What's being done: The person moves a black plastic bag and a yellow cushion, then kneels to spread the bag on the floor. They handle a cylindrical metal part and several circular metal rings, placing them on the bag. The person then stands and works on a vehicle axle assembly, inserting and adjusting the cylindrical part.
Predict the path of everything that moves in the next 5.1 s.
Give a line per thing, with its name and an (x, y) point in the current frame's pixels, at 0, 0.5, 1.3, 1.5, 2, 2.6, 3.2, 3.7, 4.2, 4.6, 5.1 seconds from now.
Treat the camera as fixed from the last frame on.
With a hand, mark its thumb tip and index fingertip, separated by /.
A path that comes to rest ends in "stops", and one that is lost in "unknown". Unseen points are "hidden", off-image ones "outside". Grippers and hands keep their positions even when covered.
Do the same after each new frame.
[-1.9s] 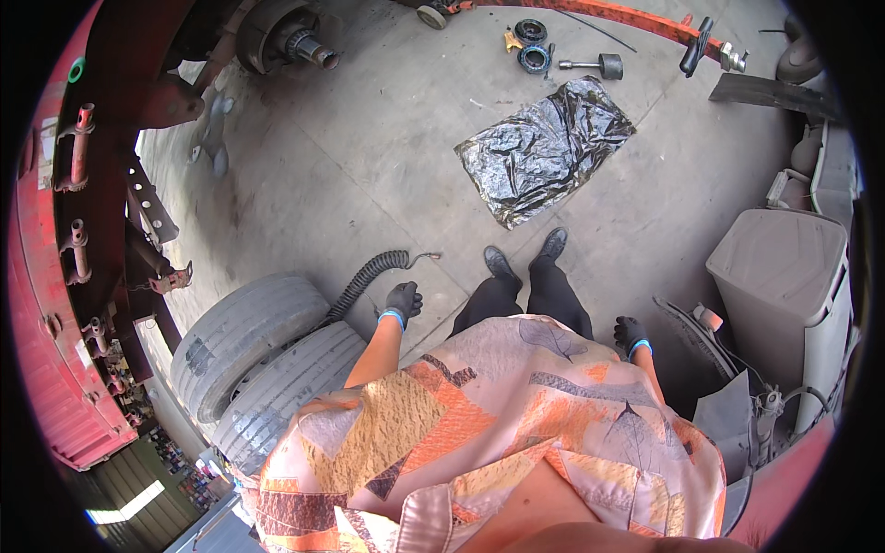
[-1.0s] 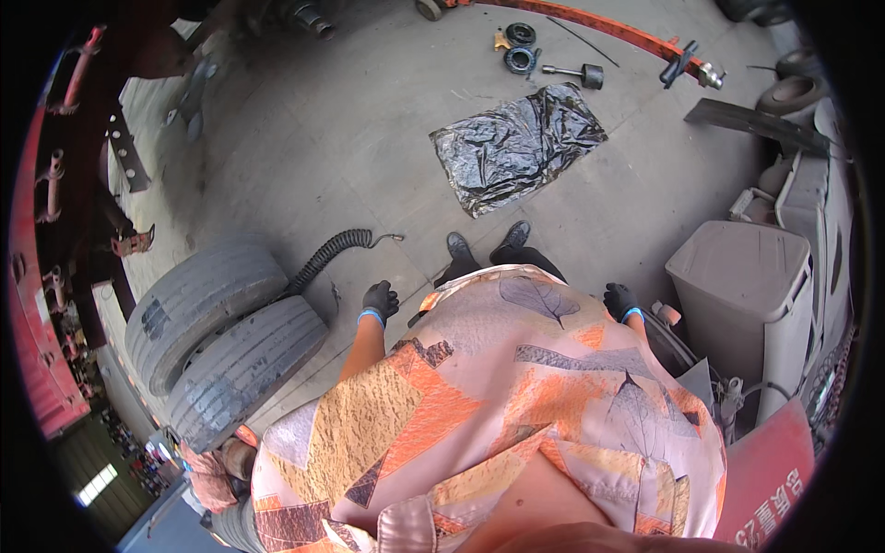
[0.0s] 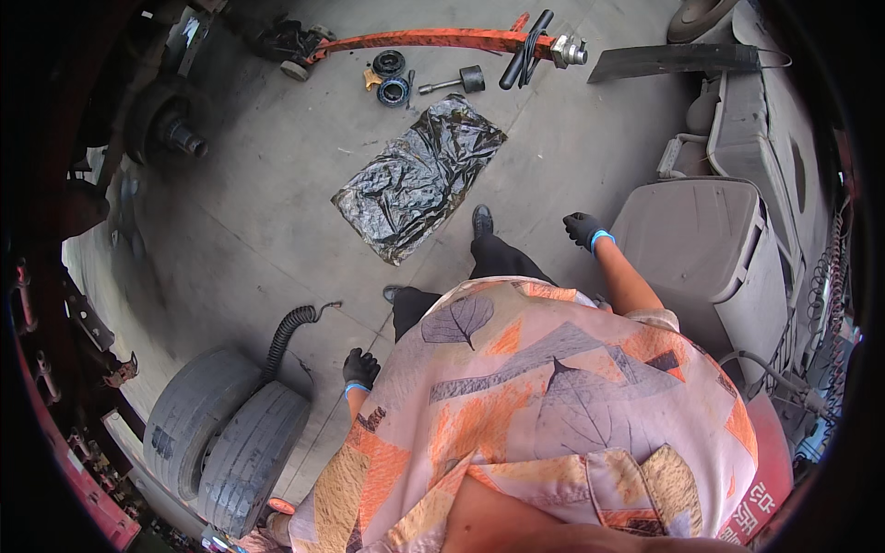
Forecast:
black plastic bag: (420, 177) (420, 177) (420, 177) (420, 177) (420, 177) (428, 161) (427, 161) (420, 164) (415, 167) (418, 168) (423, 176)
left hand: (358, 349)/(362, 348) (373, 310)/(373, 312) (350, 227)/(351, 230) (346, 234)/(347, 236) (365, 250)/(363, 254) (380, 236)/(376, 241) (382, 233)/(380, 235) (387, 221)/(386, 222) (385, 220)/(385, 226) (385, 229)/(383, 232) (392, 241)/(389, 243)
right hand: (567, 220)/(567, 228) (555, 181)/(557, 186) (482, 107)/(481, 97) (475, 97)/(474, 86) (469, 87)/(469, 75) (467, 87)/(467, 80) (489, 116)/(489, 113) (461, 141)/(460, 134) (464, 128)/(463, 124) (499, 108)/(500, 108) (487, 126)/(490, 120)

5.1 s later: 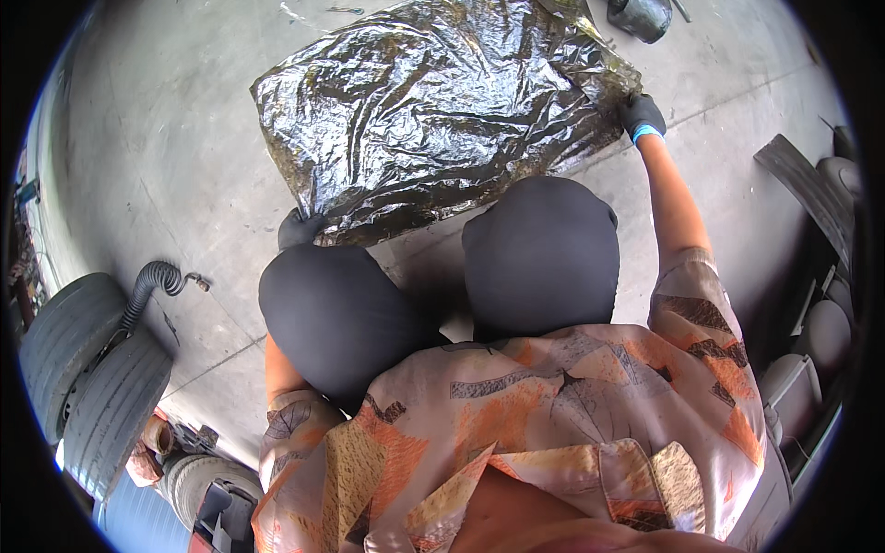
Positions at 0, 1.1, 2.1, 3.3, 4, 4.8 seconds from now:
black plastic bag: (442, 118) (445, 107) (451, 101) (452, 99) (431, 109) (447, 95)
left hand: (321, 216)/(316, 214) (335, 231)/(328, 231) (341, 14)/(328, 10) outside (379, 248)/(379, 224) (177, 430)/(171, 410)
right hand: (622, 103)/(631, 97) (624, 104)/(633, 95) (520, 83)/(535, 55) (528, 89)/(532, 56) (521, 33)/(529, 20) (625, 336)/(624, 333)

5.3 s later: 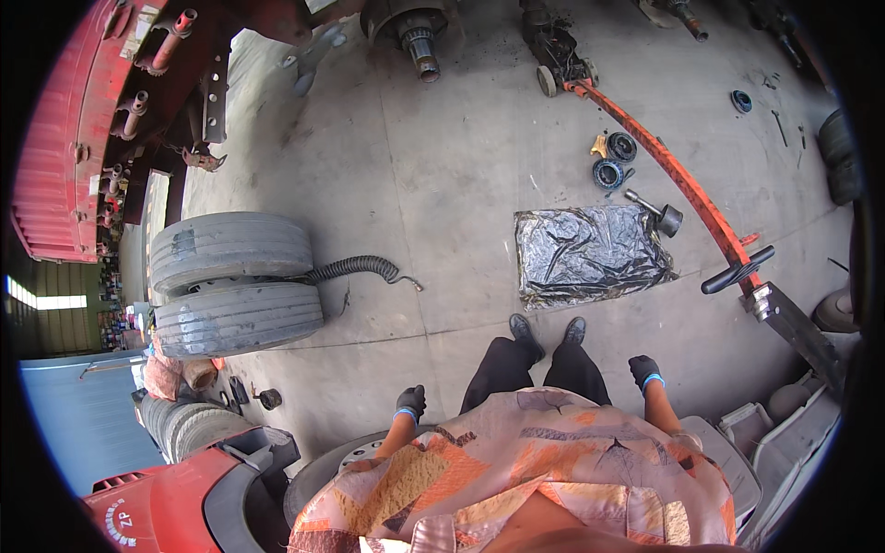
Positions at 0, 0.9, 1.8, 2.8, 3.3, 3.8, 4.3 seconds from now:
steel tapered roller bearing: (415, 30) (415, 30) (415, 30) (415, 36) (415, 45) stops
left hand: (421, 386)/(424, 393) (346, 202)/(347, 207) (393, 65)/(395, 64) (401, 52)/(402, 54) (404, 61)/(408, 64) (403, 72)/(401, 71) (382, 107)/(384, 108)
right hand: (631, 361)/(629, 365) (535, 356)/(532, 362) (482, 69)/(480, 70) (438, 42)/(440, 41) (437, 50)/(439, 52) (442, 56)/(441, 55) (429, 43)/(430, 44)

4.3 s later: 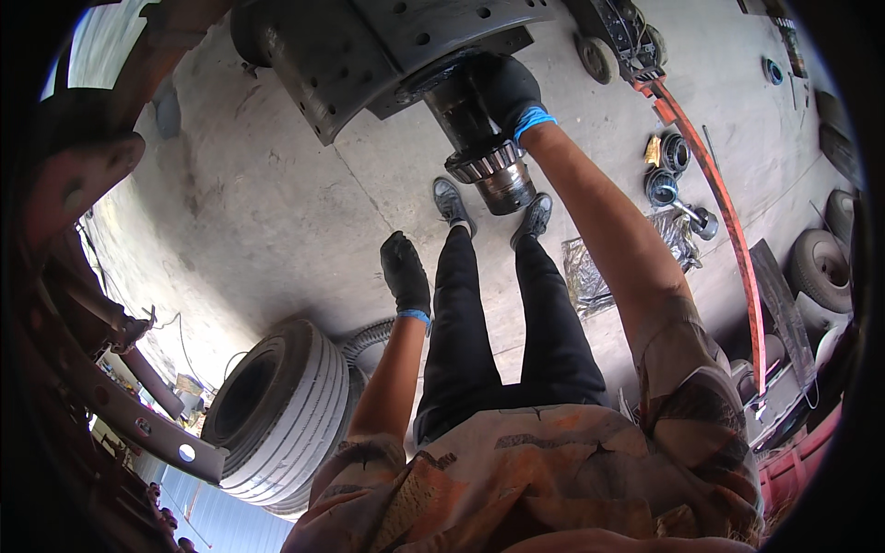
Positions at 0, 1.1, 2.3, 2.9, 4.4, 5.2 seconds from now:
left hand: (404, 241)/(402, 234) (361, 258)/(353, 250) (338, 276)/(328, 268) (298, 180)/(301, 161) (395, 226)/(392, 219) (413, 211)/(409, 203)
right hand: (471, 76)/(467, 69) (382, 163)/(373, 150) (155, 168)/(131, 170) (535, 91)/(523, 80) outside unknown

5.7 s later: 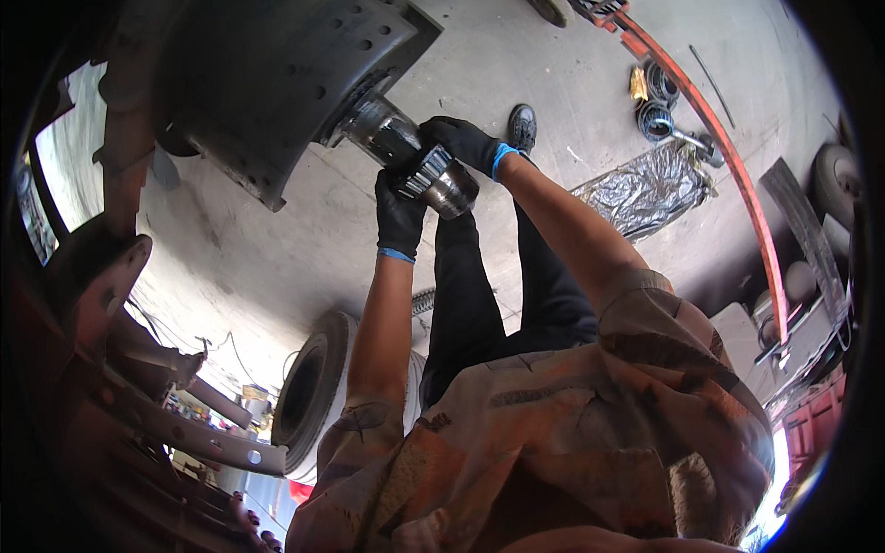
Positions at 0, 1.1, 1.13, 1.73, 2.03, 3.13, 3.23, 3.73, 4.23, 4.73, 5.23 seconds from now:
steel tapered roller bearing: (426, 169) (446, 179) (449, 182) (504, 240) (559, 260) (618, 287) (621, 283) (623, 252) (616, 221) (613, 203) (613, 203)
left hand: (380, 170)/(405, 150) (455, 205)/(415, 173) (453, 206)/(416, 174) (483, 241)/(475, 203) (524, 245)/(531, 214) (504, 209)/(491, 201) (527, 210)/(513, 200) (642, 211)/(639, 202) (669, 197)/(666, 187) (675, 231)/(676, 226) (658, 117)/(659, 97)
right hand: (430, 139)/(415, 135) (441, 150)/(432, 147) (443, 157)/(435, 152) (511, 199)/(495, 190) (573, 233)/(554, 219) (627, 283)/(625, 269) (630, 281)/(625, 266) (619, 248)/(629, 239) (617, 215)/(618, 207) (620, 196)/(612, 188) (621, 208)/(617, 206)

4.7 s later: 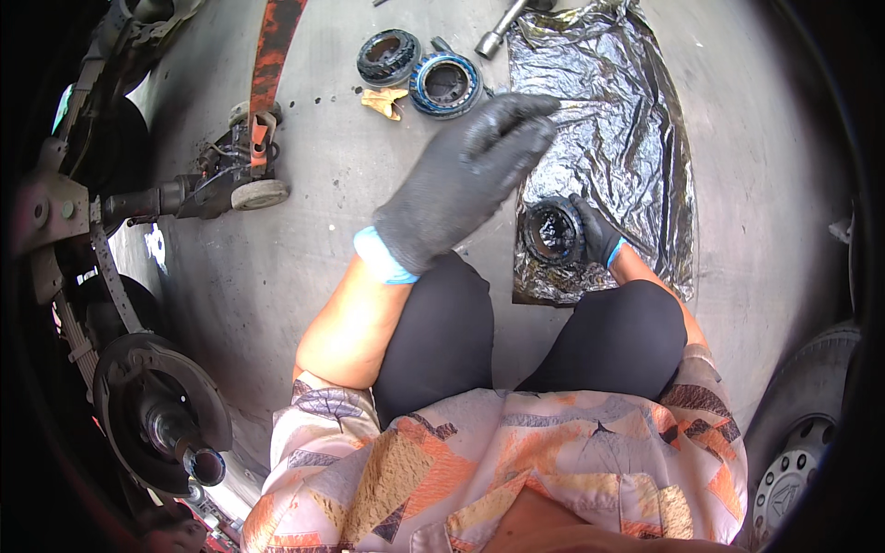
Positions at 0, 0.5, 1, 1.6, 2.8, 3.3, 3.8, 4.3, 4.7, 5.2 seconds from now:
blue-greased roller bearing: (445, 86) (445, 86) (449, 83) (450, 84) (457, 127) (454, 127) (453, 125) (463, 129) (456, 130) (452, 126)
left hand: (542, 127)/(555, 110) (420, 82)/(394, 73) (435, 78)/(419, 72) (485, 111)/(457, 82) (440, 97)/(453, 93) (434, 96)/(448, 92) (432, 101)/(447, 95) (458, 111)/(444, 96) (439, 119)/(437, 104) (436, 112)/(422, 95)
right hand: (571, 198)/(544, 209) (595, 205)/(600, 206) (596, 225)/(601, 221) (596, 228)/(604, 224) (594, 225)/(601, 220) (594, 224)/(600, 221) (591, 225)/(598, 219) (594, 226)/(601, 223) (590, 224)/(597, 223) (589, 230)/(594, 220)

